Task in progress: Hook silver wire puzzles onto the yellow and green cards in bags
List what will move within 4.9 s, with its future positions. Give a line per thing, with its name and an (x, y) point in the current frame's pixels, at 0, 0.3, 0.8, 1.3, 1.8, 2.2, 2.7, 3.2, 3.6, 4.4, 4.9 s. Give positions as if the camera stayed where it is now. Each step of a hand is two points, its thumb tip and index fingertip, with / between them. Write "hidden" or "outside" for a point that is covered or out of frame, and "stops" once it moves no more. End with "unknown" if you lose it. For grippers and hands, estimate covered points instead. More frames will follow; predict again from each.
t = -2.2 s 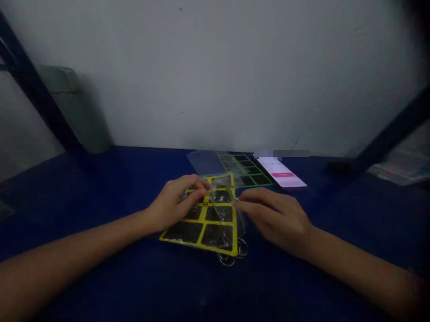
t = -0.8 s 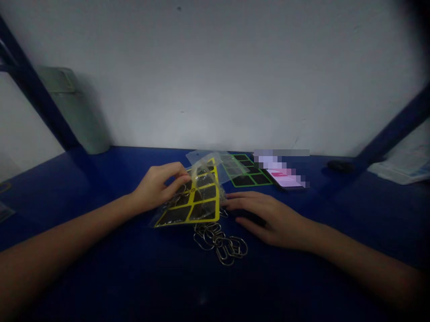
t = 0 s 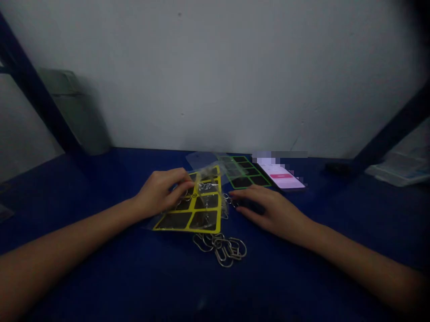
yellow label card in clear bag: (197, 203) (196, 203) (196, 204) (196, 204) (196, 205) (200, 213) (201, 209) (197, 202) (197, 204) stops
small silver wire clip: (230, 199) (230, 200) (233, 202) (236, 200) (239, 199) (230, 201) hidden hidden hidden hidden hidden
small silver wire clip: hidden hidden hidden hidden hidden hidden hidden (232, 203) (246, 203) (251, 205) (242, 198)
right hand: (242, 208)/(230, 196) (241, 210)/(227, 189) (240, 210)/(226, 192) (241, 205)/(229, 186) (247, 202)/(233, 195) (251, 210)/(235, 208) (251, 211)/(235, 207) (244, 211)/(231, 196) (248, 200)/(235, 191) (253, 209)/(238, 202) (249, 202)/(238, 195)

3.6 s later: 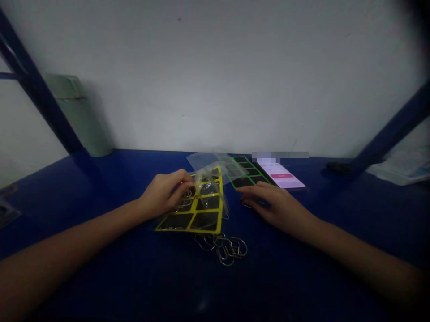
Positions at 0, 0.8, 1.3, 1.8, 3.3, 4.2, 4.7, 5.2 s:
yellow label card in clear bag: (198, 205) (198, 206) (198, 207) (201, 215) (197, 205) (196, 206) (198, 207) (201, 217)
small silver wire clip: (246, 204) (251, 205) (243, 199) (232, 197) hidden hidden hidden hidden
small silver wire clip: hidden hidden hidden hidden (234, 214) (246, 191) (243, 194) (227, 198)
left hand: (189, 184)/(190, 188) (191, 187)/(190, 189) (192, 188)/(190, 191) (195, 192)/(196, 195) (190, 184)/(188, 187) (191, 186)/(190, 189) (192, 185)/(190, 189) (195, 191)/(195, 195)
right hand: (249, 201)/(236, 192) (253, 209)/(238, 202) (250, 203)/(238, 196) (244, 204)/(236, 203) (245, 215)/(233, 209) (253, 196)/(247, 190) (253, 194)/(249, 186) (245, 210)/(230, 210)

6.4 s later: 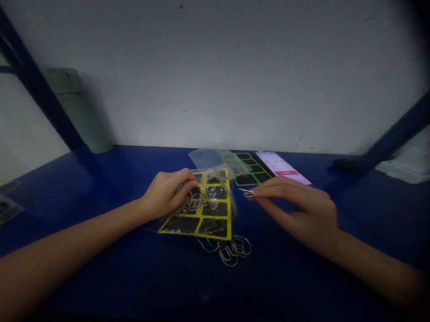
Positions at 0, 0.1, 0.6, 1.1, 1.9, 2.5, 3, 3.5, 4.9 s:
yellow label card in clear bag: (204, 206) (205, 209) (207, 207) (210, 206) (214, 211) (214, 211) (211, 211) (209, 197) (192, 164)
left hand: (195, 183)/(193, 186) (197, 185)/(195, 189) (195, 181)/(195, 185) (205, 189)/(205, 188) (214, 213)/(226, 197) (214, 214)/(227, 198) (214, 216)/(228, 200) (224, 262)/(248, 267) (185, 185)/(198, 180)
right hand: (260, 198)/(252, 200) (258, 205)/(245, 207) (255, 195)/(246, 186) (252, 181)/(249, 165) (243, 190)/(252, 156) (243, 191)/(255, 154) (245, 193)/(238, 167) (239, 188)/(226, 176) (246, 181)/(222, 172)

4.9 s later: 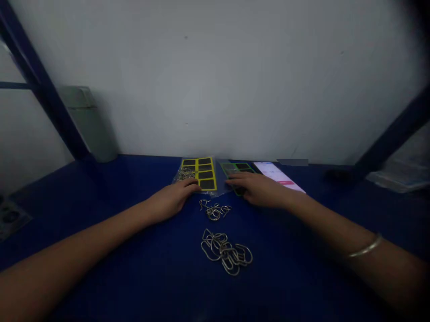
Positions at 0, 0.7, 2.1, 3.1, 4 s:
empty clear plastic bag: (225, 174) (227, 178) (246, 203) (229, 221) (223, 219)
left hand: (192, 194)/(203, 190) (200, 198)/(203, 186) (211, 230)/(227, 225) (223, 220)/(222, 193) (219, 222)/(216, 198)
right hand: (247, 191)/(225, 182) (246, 187)/(235, 184) (272, 195)/(255, 183) (252, 215)/(228, 207) (254, 211)/(236, 204)

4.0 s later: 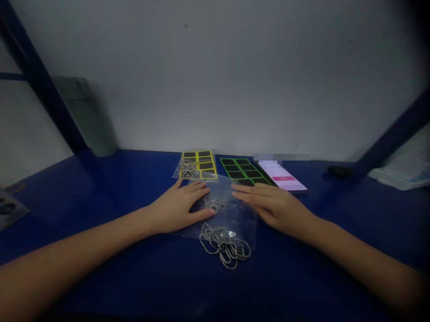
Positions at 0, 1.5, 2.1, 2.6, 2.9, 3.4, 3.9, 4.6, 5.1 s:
empty clear plastic bag: (219, 211) (213, 213) (213, 213) (212, 212) (213, 211) (214, 204) (215, 209) (216, 215) (217, 212)
left hand: (215, 214)/(214, 191) (214, 207)/(219, 193) (215, 208)/(222, 194) (215, 211)/(221, 197) (214, 206)/(220, 193) (208, 196)/(213, 186) (212, 202)/(219, 190) (212, 207)/(218, 189) (208, 214)/(213, 187)
right hand: (252, 204)/(232, 197) (247, 208)/(235, 179) (246, 210)/(226, 193) (253, 215)/(222, 211) (253, 213)/(225, 206) (252, 205)/(243, 195) (246, 219)/(225, 216) stops

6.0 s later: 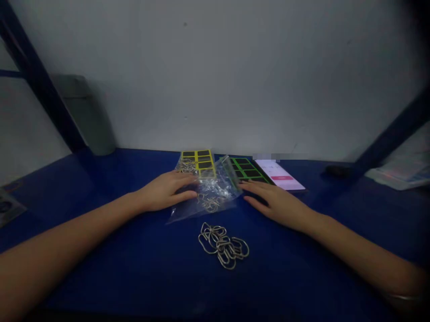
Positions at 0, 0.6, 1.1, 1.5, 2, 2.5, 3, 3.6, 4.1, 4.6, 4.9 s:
empty clear plastic bag: (207, 191) (203, 185) (205, 185) (205, 183) (205, 178) (200, 177) (201, 181) (203, 181) (202, 183) (200, 193) (201, 197)
green label card: (247, 173) (245, 192) (245, 191) (247, 192) (250, 179) (246, 176) (247, 191) (251, 186) (260, 190) (267, 194) (268, 199)
left hand: (196, 195)/(201, 184) (194, 189)/(196, 181) (195, 188)/(197, 180) (196, 188)/(198, 180) (195, 184)/(198, 177) (190, 183)/(194, 178) (191, 185)/(193, 180) (192, 185)/(195, 179) (189, 186)/(194, 179) (189, 193)/(196, 182) (189, 196)/(198, 182)
right hand: (247, 199)/(237, 185) (242, 216)/(233, 188) (237, 219)/(228, 190) (236, 217)/(228, 191) (250, 201)/(230, 185) (252, 199)/(230, 185) (266, 211)/(235, 197) (269, 202)/(253, 184) (271, 197)/(252, 190) (273, 198)/(258, 187) (275, 207)/(257, 192)

